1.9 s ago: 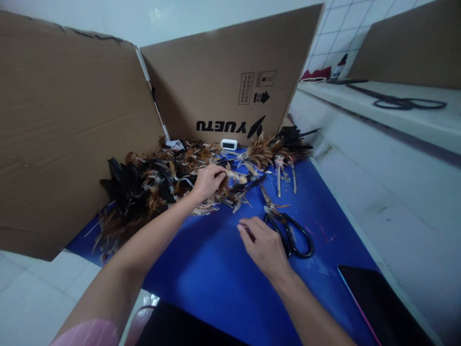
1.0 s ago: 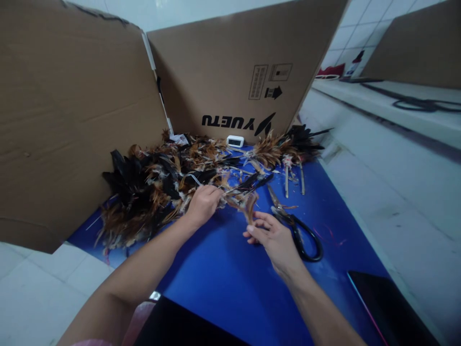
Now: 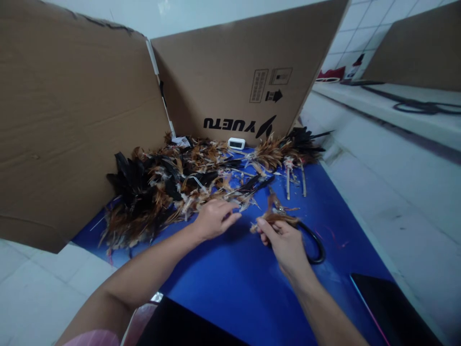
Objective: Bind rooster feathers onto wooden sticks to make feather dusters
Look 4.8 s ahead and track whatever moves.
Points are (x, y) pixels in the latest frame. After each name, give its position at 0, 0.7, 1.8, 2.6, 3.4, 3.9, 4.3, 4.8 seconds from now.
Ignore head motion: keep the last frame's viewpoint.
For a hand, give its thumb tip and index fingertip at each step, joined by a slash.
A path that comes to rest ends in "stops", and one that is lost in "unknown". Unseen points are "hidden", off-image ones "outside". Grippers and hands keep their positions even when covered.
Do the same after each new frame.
bunch of brown rooster feathers: (274, 218) (270, 221) (278, 218) (259, 216) (272, 211) (280, 211) (284, 210) (287, 210)
slim grey-brown feather tuft: hidden hidden hidden hidden hidden (239, 205) (251, 243) (248, 256)
left hand: (240, 217)/(240, 211) (242, 218)/(242, 217) (228, 201)/(229, 205) (228, 199)/(229, 196) (222, 197)/(222, 198) (227, 199)/(224, 207) (237, 227)/(241, 223) (243, 198)/(243, 198)
right hand: (258, 219)/(260, 227) (252, 222)/(256, 232) (262, 218)/(261, 222) (254, 223)/(254, 227) (264, 217)/(266, 222) (271, 216)/(272, 220) (274, 216)/(277, 219) (278, 214)/(280, 217)

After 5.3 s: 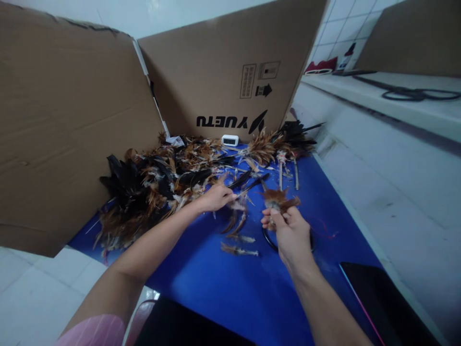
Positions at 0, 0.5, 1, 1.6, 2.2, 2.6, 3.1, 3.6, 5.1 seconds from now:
bunch of brown rooster feathers: (278, 203) (281, 201) (283, 200) (282, 200) (283, 200) (283, 199) (281, 200) (280, 201) (273, 211)
small bunch of black feathers: (249, 181) (249, 181) (252, 177) (247, 168) (258, 179) (246, 160) (233, 147) (226, 153) hidden
left hand: (235, 194)/(232, 200) (242, 181)/(239, 180) (247, 176)/(243, 172) (241, 177)/(239, 174) (251, 188)/(247, 185) (234, 167)/(232, 163) (222, 153)/(220, 154) (244, 187)/(244, 176) (255, 206)/(253, 212)
right hand: (270, 207)/(272, 210) (273, 207)/(275, 209) (276, 205)/(277, 208) (276, 206)/(276, 206) (276, 205)/(276, 206) (276, 206)/(277, 207) (275, 205)/(275, 209) (273, 206)/(273, 208) (256, 213)/(261, 221)

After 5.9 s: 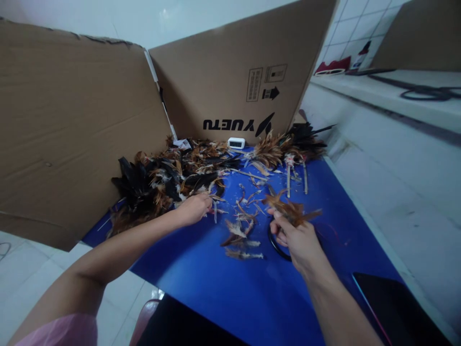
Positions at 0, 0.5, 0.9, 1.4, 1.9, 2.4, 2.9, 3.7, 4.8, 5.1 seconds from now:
bunch of brown rooster feathers: (290, 211) (289, 212) (289, 211) (288, 212) (288, 212) (288, 211) (289, 211) (288, 216) (359, 215) (360, 217)
left hand: (211, 209)/(210, 211) (217, 204)/(221, 201) (216, 200)/(219, 200) (204, 232)/(203, 236) (217, 218)/(219, 219) (217, 206)/(217, 210) (230, 195)/(225, 198) (259, 209)/(263, 206) (271, 183)/(276, 180) (236, 188)/(242, 190)
right hand: (272, 210)/(269, 211) (271, 210)/(269, 211) (271, 210)/(270, 211) (271, 211)/(268, 212) (271, 210)/(268, 212) (271, 211)/(268, 212) (272, 210)/(270, 213) (265, 215)/(271, 220) (324, 202)/(328, 212) (315, 204)/(325, 207)

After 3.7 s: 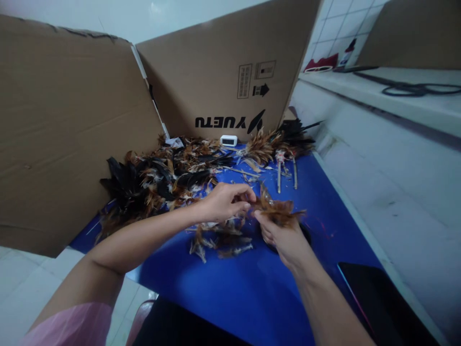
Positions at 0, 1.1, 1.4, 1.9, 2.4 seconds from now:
bunch of brown rooster feathers: (277, 211) (341, 209) (342, 211) hidden hidden
left hand: (249, 206)/(253, 203) (261, 180)/(266, 177) (227, 186)/(233, 187) (218, 220)/(216, 213) (216, 204)/(216, 206)
right hand: (254, 212)/(261, 217) (310, 197)/(314, 207) (301, 199)/(311, 202) unknown

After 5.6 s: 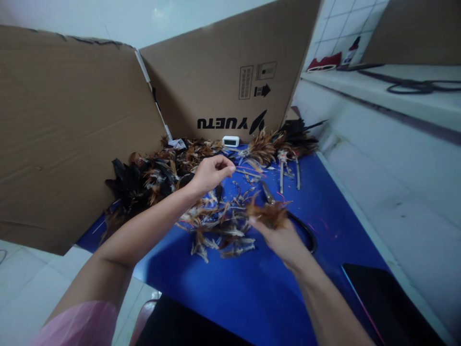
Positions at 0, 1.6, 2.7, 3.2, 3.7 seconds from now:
left hand: (238, 171)/(235, 173) (190, 220)/(189, 225) (208, 222)/(203, 220) (236, 226)/(233, 228) (240, 230)/(242, 232)
right hand: (246, 225)/(246, 217) (247, 226)/(246, 226) (245, 221)/(248, 219) (245, 223)/(247, 219) (251, 215)/(258, 217)

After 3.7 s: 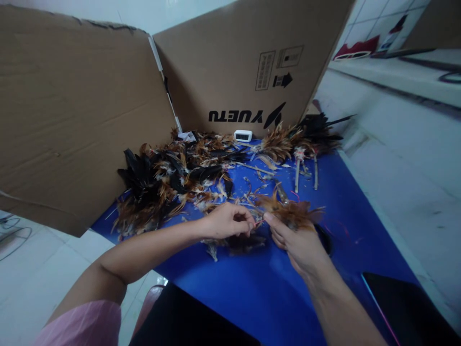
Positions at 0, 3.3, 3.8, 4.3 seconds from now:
bunch of brown rooster feathers: (288, 211) (269, 219) stops
left hand: (252, 228)/(253, 230) (245, 228)/(249, 227) stops
right hand: (266, 212)/(272, 215) (248, 226)/(257, 227) stops

